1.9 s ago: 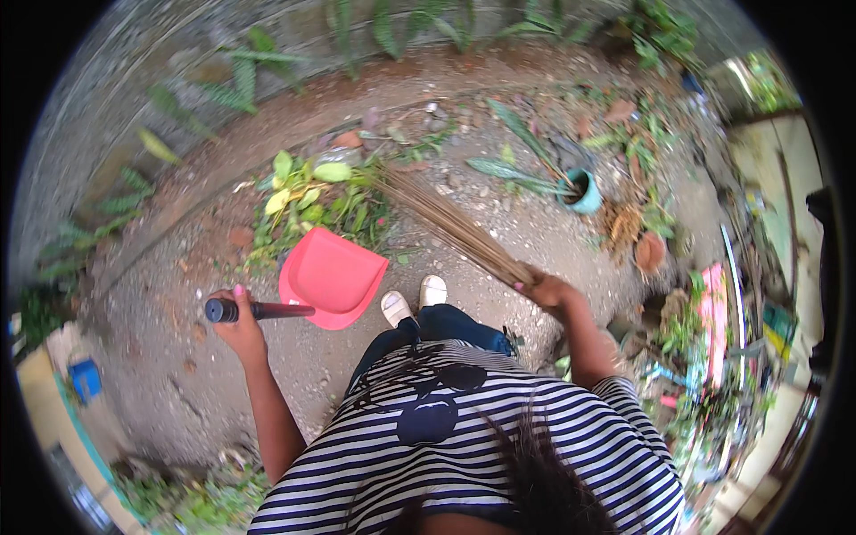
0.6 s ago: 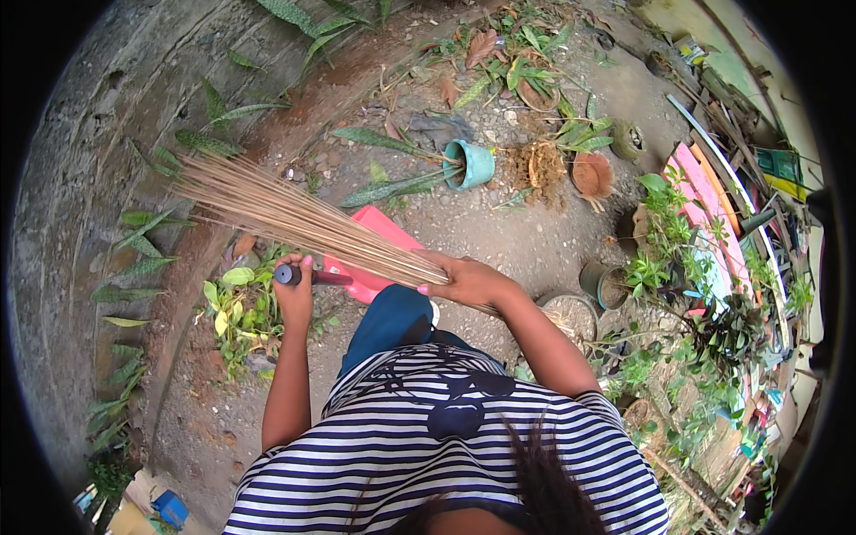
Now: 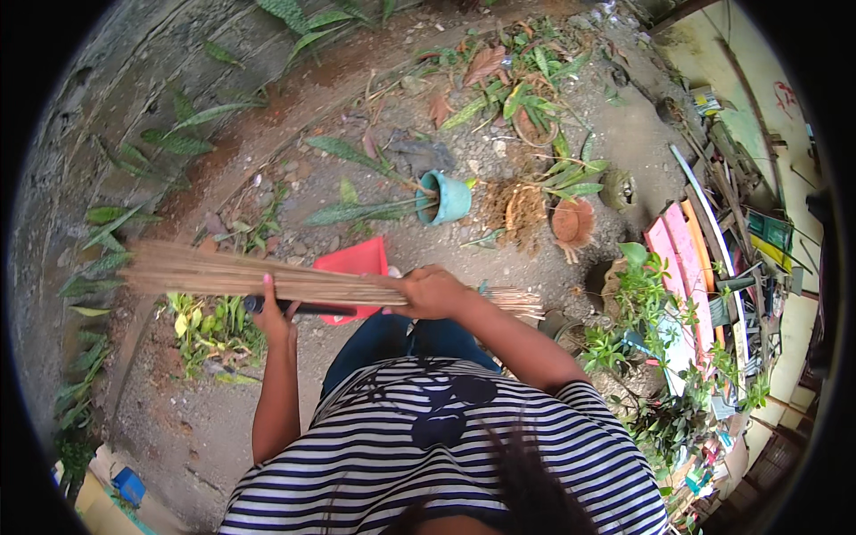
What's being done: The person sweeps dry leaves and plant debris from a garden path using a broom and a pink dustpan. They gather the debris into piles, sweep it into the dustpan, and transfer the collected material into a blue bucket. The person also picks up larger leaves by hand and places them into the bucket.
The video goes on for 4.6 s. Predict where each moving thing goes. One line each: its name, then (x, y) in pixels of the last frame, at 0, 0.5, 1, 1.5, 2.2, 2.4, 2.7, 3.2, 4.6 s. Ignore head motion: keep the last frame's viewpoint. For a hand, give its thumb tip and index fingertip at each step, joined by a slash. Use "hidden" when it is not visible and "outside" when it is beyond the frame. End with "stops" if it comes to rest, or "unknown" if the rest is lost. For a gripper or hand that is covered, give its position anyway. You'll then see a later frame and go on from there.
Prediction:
brown stick broom: (328, 285) (308, 288) (316, 359) (349, 381) (354, 388) (345, 388) (353, 390) stops
pink long-handled dustpan: (352, 277) (366, 257) (351, 271) (358, 309) stops
teal pot with snake plant: (443, 198) (443, 198) (443, 198) (436, 197) (439, 204) (435, 211) (416, 212) (422, 223) (447, 202)
left hand: (268, 278)/(259, 279) (277, 294)/(269, 300) (301, 371)/(287, 381) (329, 399)/(326, 401) (330, 413)/(333, 409) (329, 408)/(331, 406) (335, 413)/(336, 409) (334, 414)/(336, 411) (333, 422)/(335, 417)
right hand: (392, 314)/(370, 275) (397, 291)/(365, 260) (454, 230)/(459, 219) (442, 205)/(461, 195) (461, 210)/(468, 193) (456, 216)/(466, 202) (428, 213)/(438, 188) (402, 221)/(397, 199) (452, 202)/(456, 188)

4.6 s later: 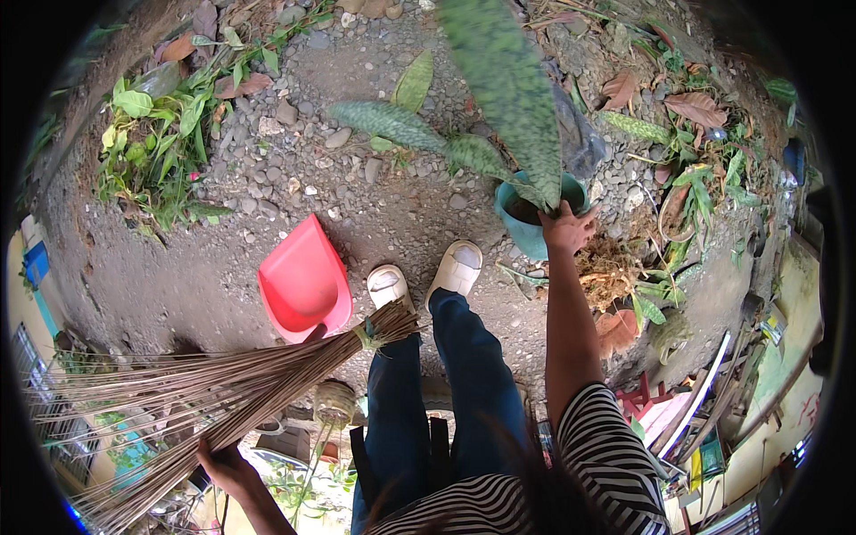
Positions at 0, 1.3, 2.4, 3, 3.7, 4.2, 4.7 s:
brown stick broom: (241, 395) (123, 442) (196, 524) outside outside outside outside
pink long-handled dustpan: (305, 280) (232, 392) (277, 521) (349, 529) outside outside outside
teal pot with snake plant: (538, 214) (536, 290) (386, 336) (266, 359) (222, 421) (226, 406) (273, 453)
left hand: (195, 444)/(200, 431) (179, 443)/(173, 433) (254, 518)/(252, 519) outside outside outside outside/(652, 528)
right hand: (542, 215)/(561, 204) (586, 330)/(594, 311) (527, 358)/(510, 311) (298, 330)/(265, 294) (191, 384)/(174, 374) (182, 362)/(174, 359) (226, 404)/(228, 407)

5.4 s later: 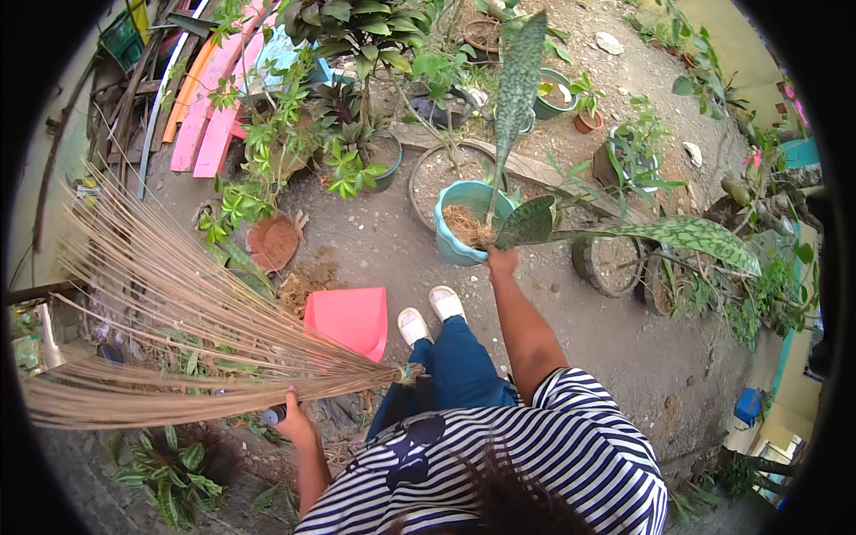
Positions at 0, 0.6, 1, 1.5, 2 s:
brown stick broom: (221, 341) (230, 387) (231, 413) (253, 473) (278, 499)
pink long-handled dustpan: (346, 325) (341, 331) (330, 337) (315, 367) (315, 397)
teal pot with snake plant: (472, 222) (445, 202) (442, 201) (437, 216) (437, 216)
left hand: (288, 387)/(267, 385) (299, 403)/(280, 412) (306, 414)/(290, 424) (309, 443)/(300, 455) (312, 469)/(307, 476)
right hand: (484, 248)/(496, 244) (477, 190)/(501, 187) (451, 214)/(471, 202) (394, 380)/(375, 366) (394, 391)/(360, 374)

